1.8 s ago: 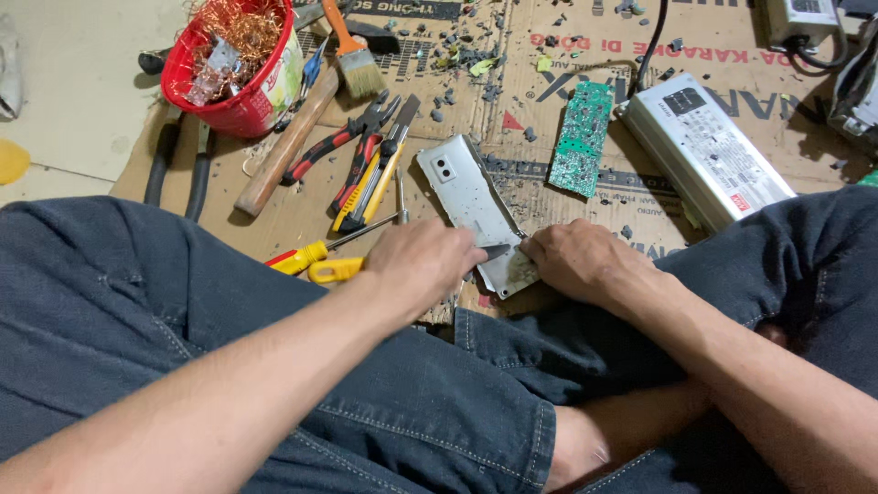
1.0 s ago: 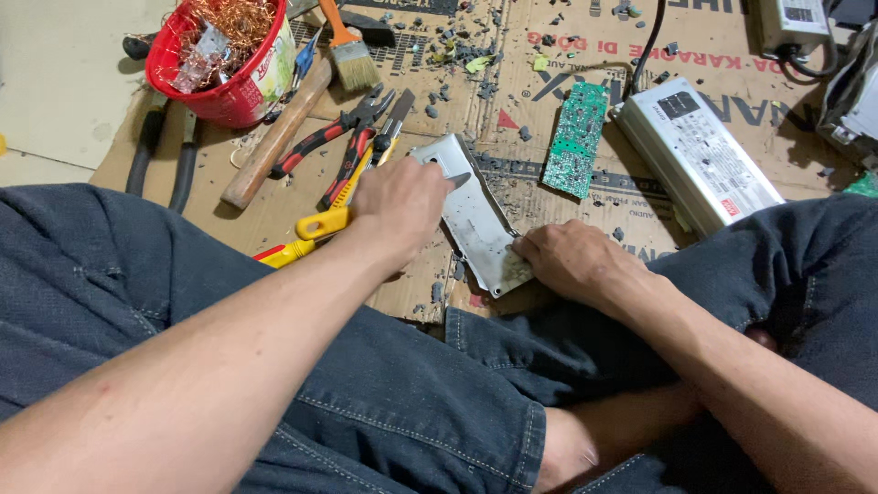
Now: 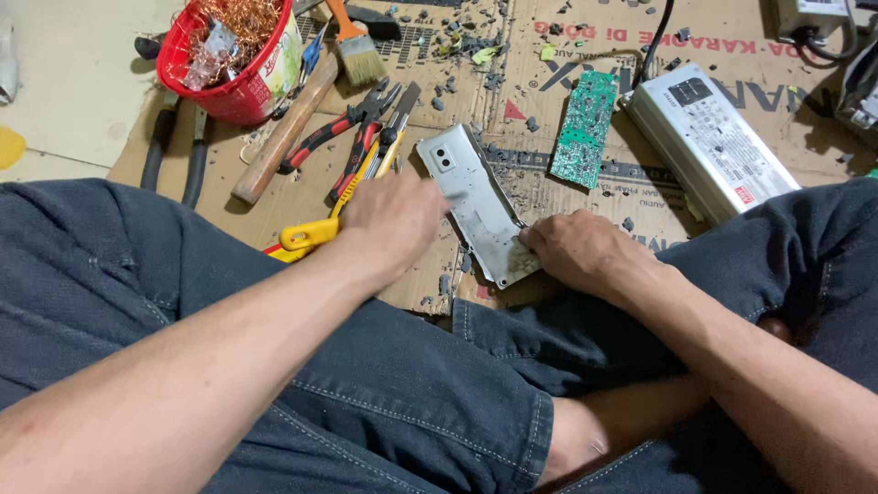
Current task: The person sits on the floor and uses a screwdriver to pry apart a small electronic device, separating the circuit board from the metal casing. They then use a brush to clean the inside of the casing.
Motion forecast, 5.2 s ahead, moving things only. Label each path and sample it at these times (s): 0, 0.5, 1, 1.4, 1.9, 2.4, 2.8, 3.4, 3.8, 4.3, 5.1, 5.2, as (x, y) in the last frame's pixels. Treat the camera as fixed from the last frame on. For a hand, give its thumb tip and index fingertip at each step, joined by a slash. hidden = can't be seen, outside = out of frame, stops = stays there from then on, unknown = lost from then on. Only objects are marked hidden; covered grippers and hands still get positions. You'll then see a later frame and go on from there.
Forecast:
silver metal casing cover: (476, 206) (475, 207) (477, 205) (478, 205) (472, 201) (478, 202) (462, 196) (465, 204) (463, 198) (461, 200) (457, 185) (449, 182)
yellow-handled knife: (370, 220) (365, 230) (384, 241) (406, 259) (416, 258) (410, 237) (415, 256) (421, 268) (421, 254) (419, 259) (421, 241) (430, 250)
left hand: (415, 220)/(416, 233) (418, 231)/(411, 243) (437, 236)/(423, 253) (468, 253)/(445, 271) (481, 254)/(462, 271) (461, 218)/(462, 236) (453, 291)/(459, 287) (478, 263)/(466, 278) (483, 255)/(458, 274) (480, 255)/(457, 283) (459, 238)/(462, 244) (482, 251)/(478, 257)

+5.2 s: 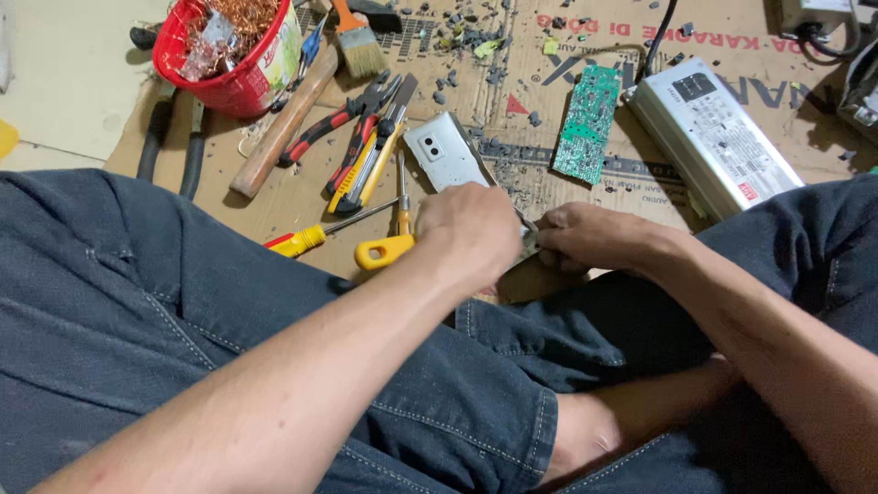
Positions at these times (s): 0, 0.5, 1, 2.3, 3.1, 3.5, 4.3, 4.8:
silver metal casing cover: (456, 173) (454, 155) (469, 193) (494, 165) (503, 202) (505, 206) (496, 206) (496, 210)
yellow-handled knife: (436, 240) (433, 216) (385, 230) (356, 224) (369, 181) (383, 193) (429, 225) (404, 201)
left hand: (490, 242)/(485, 249) (483, 203)/(485, 212) (446, 224)/(434, 241) (448, 219)/(432, 221) (417, 174)/(415, 181) (421, 189)/(424, 194) (466, 220)/(470, 227) (442, 196)/(443, 209)
right hand: (538, 244)/(539, 249) (541, 237)/(540, 250) (540, 239)/(538, 256) (538, 175)/(495, 122) (526, 275)/(555, 218) (552, 270)/(557, 223) (561, 258)/(543, 213) (551, 263)/(533, 221)

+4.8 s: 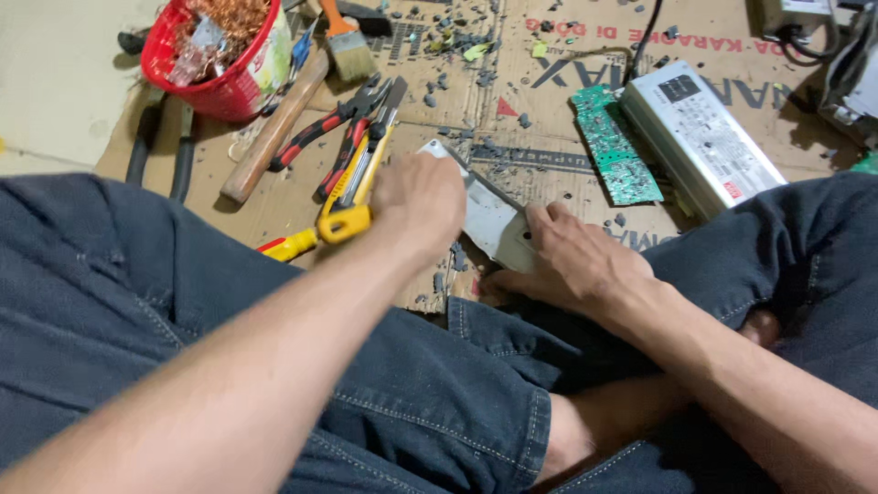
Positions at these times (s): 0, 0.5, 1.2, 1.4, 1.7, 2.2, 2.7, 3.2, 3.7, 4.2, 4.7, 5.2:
silver metal casing cover: (487, 213) (479, 207) (476, 208) (474, 196) (475, 194) (475, 194) (510, 158) (550, 160) (518, 199) (549, 144) (549, 154) (547, 166)
yellow-handled knife: (395, 206) (376, 220) (362, 231) (345, 216) (350, 221) (363, 201) (345, 242) (405, 235) stops
orange-handled paintbrush: (342, 33) (342, 33) (342, 33) (342, 33) (342, 33) (342, 33) (342, 33) (342, 33) (336, 39) (368, 18) (408, 60) (504, 24)
left hand: (433, 200)/(435, 213) (427, 217)/(420, 230) (431, 226)/(424, 240) (393, 213)/(388, 226) (404, 217)/(399, 228) (410, 191)/(413, 198) (403, 185)/(387, 208) (369, 208)/(362, 195) (392, 99)/(356, 77) (386, 70)/(368, 51) (418, 83)/(400, 70) (541, 42)/(527, 49)
right hand: (542, 264)/(523, 223) (513, 281)/(528, 211) (496, 279)/(529, 216) (521, 275)/(522, 187) (510, 276)/(526, 186) (509, 264)/(518, 185) (519, 240)/(568, 169) (545, 200)/(613, 157) (561, 208)/(587, 171) (627, 128)/(618, 133) (627, 147)/(612, 152) (622, 155)/(611, 159)

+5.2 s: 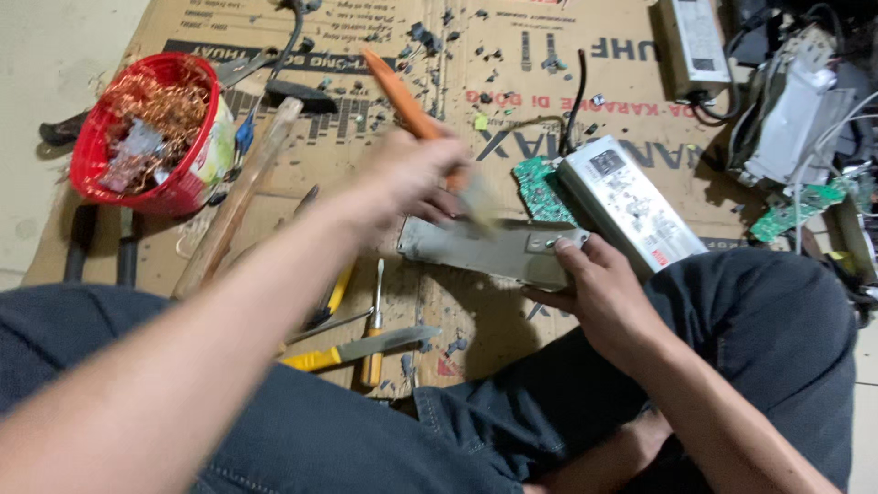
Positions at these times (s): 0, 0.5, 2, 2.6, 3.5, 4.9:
silver metal casing cover: (491, 251) (520, 253) (517, 251) (488, 238) (470, 262) (473, 278)
orange-handled paintbrush: (436, 144) (452, 227) (437, 227) (323, 183) stops
amber-handled flat screwdriver: (375, 324) (375, 324) (375, 324) (375, 324) (414, 218) hidden
left hand: (472, 160)/(460, 152) (434, 200)/(436, 195) (462, 228)/(440, 236) (391, 325)/(372, 314) (411, 245)/(415, 229) (461, 298)/(445, 265)
right hand: (557, 242)/(548, 240) (570, 241)/(560, 243) (553, 253)/(555, 242) (525, 259)/(559, 259) (438, 303)/(486, 299) (473, 299)/(482, 319)

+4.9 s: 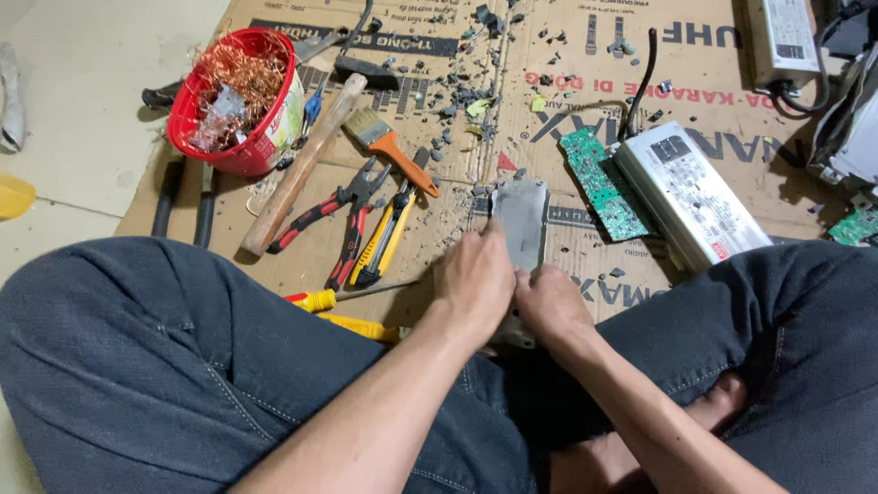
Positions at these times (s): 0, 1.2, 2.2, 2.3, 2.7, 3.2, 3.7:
silver metal casing cover: (520, 254) (524, 254) (526, 235) (527, 222) (533, 227) (524, 231) (511, 241)
amber-handled flat screwdriver: hidden hidden (426, 256) (434, 253) (416, 291) stops
yellow and black utility cutter: (386, 231) (386, 231) (386, 231) (386, 231) (403, 215) (410, 234) (437, 262)
left hand: (507, 268)/(494, 236) (513, 253)/(504, 232) (433, 253)/(429, 261) (424, 241)/(414, 244) (406, 235)/(387, 207) (414, 224)/(410, 225) (448, 242)/(432, 240)
right hand: (519, 273)/(524, 296) (522, 273)/(527, 303) (507, 253)/(546, 245) (521, 252)/(555, 232) (559, 251)/(569, 234) (549, 260)/(557, 241) (546, 265)/(543, 249)

